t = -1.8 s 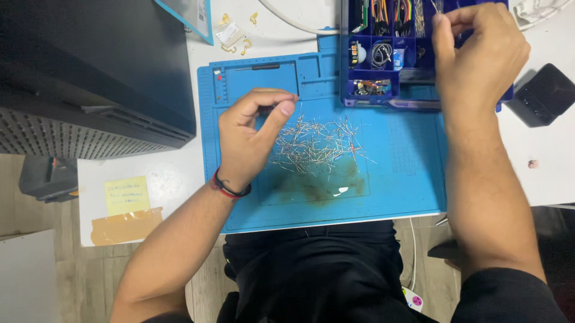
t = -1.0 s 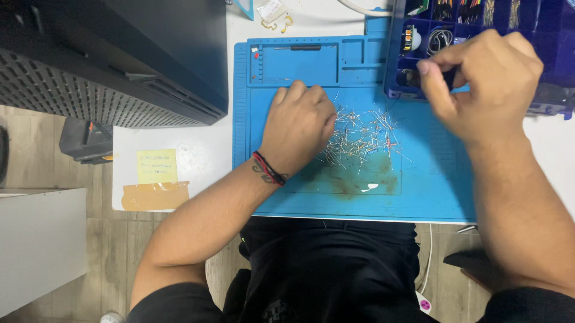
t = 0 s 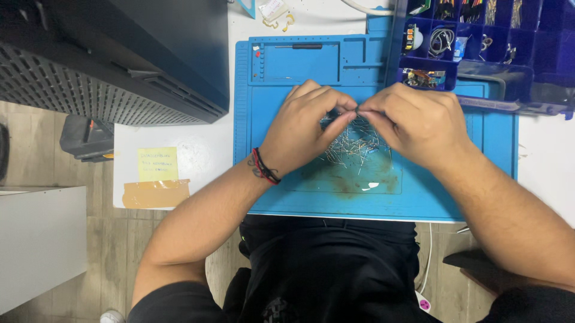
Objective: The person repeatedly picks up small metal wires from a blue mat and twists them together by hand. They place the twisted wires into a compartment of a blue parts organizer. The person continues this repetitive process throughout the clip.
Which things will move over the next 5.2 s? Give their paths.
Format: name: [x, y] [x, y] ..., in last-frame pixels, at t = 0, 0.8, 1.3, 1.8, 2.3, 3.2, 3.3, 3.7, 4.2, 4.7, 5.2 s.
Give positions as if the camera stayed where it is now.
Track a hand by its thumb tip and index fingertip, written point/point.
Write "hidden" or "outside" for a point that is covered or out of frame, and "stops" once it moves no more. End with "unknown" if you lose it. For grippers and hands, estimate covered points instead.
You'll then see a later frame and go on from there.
thin silver wire-lead component: [357, 110] [367, 118] [368, 119] stops
left hand: [350, 116]/[351, 111] [362, 123]/[369, 116] [354, 122]/[360, 118] [357, 123]/[361, 116] [358, 123]/[362, 117] [358, 123]/[359, 122] [359, 124]/[360, 122] [362, 125]/[360, 121] [358, 121]/[356, 119] [361, 121]/[365, 118] [361, 124]/[363, 122]
right hand: [364, 106]/[369, 110] [369, 116]/[376, 115] [371, 119]/[378, 115] [365, 123]/[378, 111] [373, 115]/[375, 119] [374, 117]/[379, 117] [374, 117]/[380, 116] [374, 123]/[381, 117] [360, 127]/[370, 116] [365, 117]/[372, 115] [364, 120]/[370, 119]

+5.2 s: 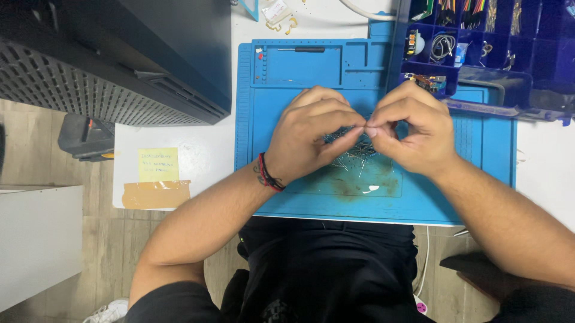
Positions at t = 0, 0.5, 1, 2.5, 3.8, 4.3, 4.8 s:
thin silver wire-lead component: hidden hidden hidden hidden [349, 121] [352, 124] [361, 110]
left hand: [362, 128]/[364, 126] [363, 128]/[367, 126] [362, 128]/[369, 120] [344, 131]/[354, 105] [327, 119]/[332, 116] [344, 129]/[347, 120] [354, 120]/[356, 110]
right hand: [365, 124]/[371, 123] [366, 123]/[373, 122] [367, 120]/[377, 123] [413, 78]/[404, 70] [363, 126]/[372, 134] [359, 125]/[370, 126] [369, 111]/[369, 110]

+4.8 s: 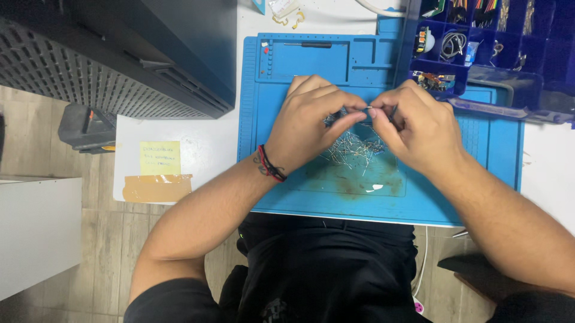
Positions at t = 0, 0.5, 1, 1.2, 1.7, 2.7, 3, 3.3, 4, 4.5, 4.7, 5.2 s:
thin silver wire-lead component: [368, 108] [373, 111] [373, 114] [373, 116] [371, 114] [373, 124] [374, 122] [375, 122] [374, 120] [373, 123] [415, 92] [533, 6]
left hand: [362, 117]/[364, 107] [365, 117]/[367, 111] [365, 117]/[372, 108] [362, 115]/[366, 119] [366, 119]/[365, 110] [371, 125]/[370, 126] [374, 128]/[376, 124] [374, 126]/[375, 122] [368, 120]/[368, 117] [364, 123]/[364, 119] [346, 98]/[349, 71] [343, 80]/[347, 67]
right hand: [376, 108]/[377, 108] [378, 106]/[382, 109] [379, 112]/[380, 111] [377, 114]/[380, 111] [379, 113]/[379, 108] [377, 120]/[376, 117] [378, 121]/[375, 119] [379, 117]/[376, 119] [379, 114]/[378, 117] [386, 121]/[389, 125] [439, 84]/[442, 92] [547, 9]/[551, 4]

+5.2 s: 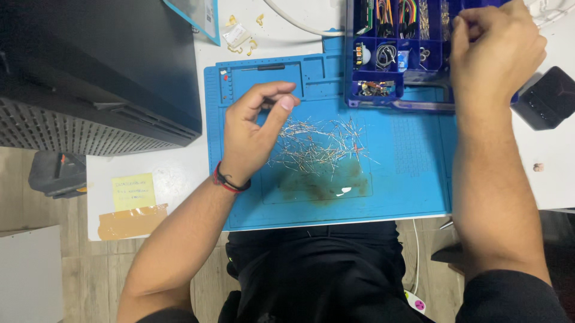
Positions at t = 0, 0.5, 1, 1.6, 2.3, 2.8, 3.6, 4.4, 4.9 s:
thin silver wire-lead component: hidden hidden [305, 135] [320, 127] [323, 118] [324, 125] [328, 129] stops
left hand: [290, 100]/[293, 88] [298, 142]/[306, 121] [299, 140]/[299, 136] [314, 134]/[312, 131] [317, 128]/[317, 108] [316, 127]/[321, 124] [321, 133]/[326, 129] stops
right hand: [459, 19]/[462, 15] [357, 94]/[352, 85] [321, 151]/[323, 141] [326, 125]/[329, 122] [332, 125]/[332, 114] [329, 122]/[332, 121] [334, 125]/[334, 122] [328, 124]/[331, 124] [330, 124]/[332, 127]

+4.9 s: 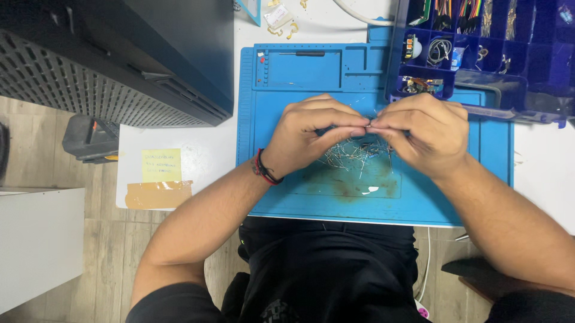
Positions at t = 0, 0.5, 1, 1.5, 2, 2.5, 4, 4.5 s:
thin silver wire-lead component: [369, 127] [368, 127] [366, 129] [366, 133] [366, 133] [366, 131] [368, 129] [536, 0]
left hand: [362, 130]/[369, 126] [360, 132]/[367, 128] [364, 136]/[350, 130] [361, 136]/[350, 136] [362, 136]/[350, 138] [357, 132]/[350, 134] [361, 130]/[366, 130] [348, 103]/[353, 93]
right hand: [372, 117]/[372, 121] [372, 118]/[372, 118] [371, 120]/[371, 123] [373, 121]/[373, 127] [371, 123]/[371, 129] [373, 123]/[373, 126] [375, 120]/[375, 123] [543, 7]/[546, 16]

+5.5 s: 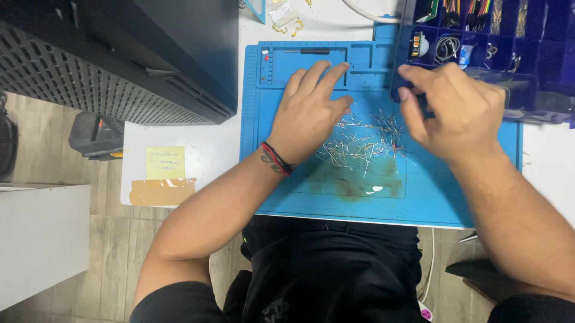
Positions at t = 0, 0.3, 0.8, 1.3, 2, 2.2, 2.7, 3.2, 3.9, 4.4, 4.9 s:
thin silver wire-lead component: hidden hidden [357, 106] [366, 112] [371, 125] [373, 125] [375, 123] [375, 119] [374, 122] [425, 68] hidden
left hand: [348, 107]/[342, 108] [345, 104]/[341, 113] [352, 101]/[345, 109] [365, 120]/[363, 105] [364, 124]/[365, 126] [365, 127]/[367, 126] [365, 126]/[373, 125] [366, 123]/[375, 119] [367, 123]/[373, 121] [362, 113]/[364, 95] [337, 99]/[342, 85]
right hand: [407, 82]/[405, 69] [405, 83]/[399, 73] [367, 111]/[369, 100] [374, 109]/[376, 109] [378, 121]/[381, 120] [379, 123]/[382, 122] [375, 121]/[380, 118] [380, 115]/[378, 111] [375, 118]/[379, 115] [434, 60]/[443, 59] outside

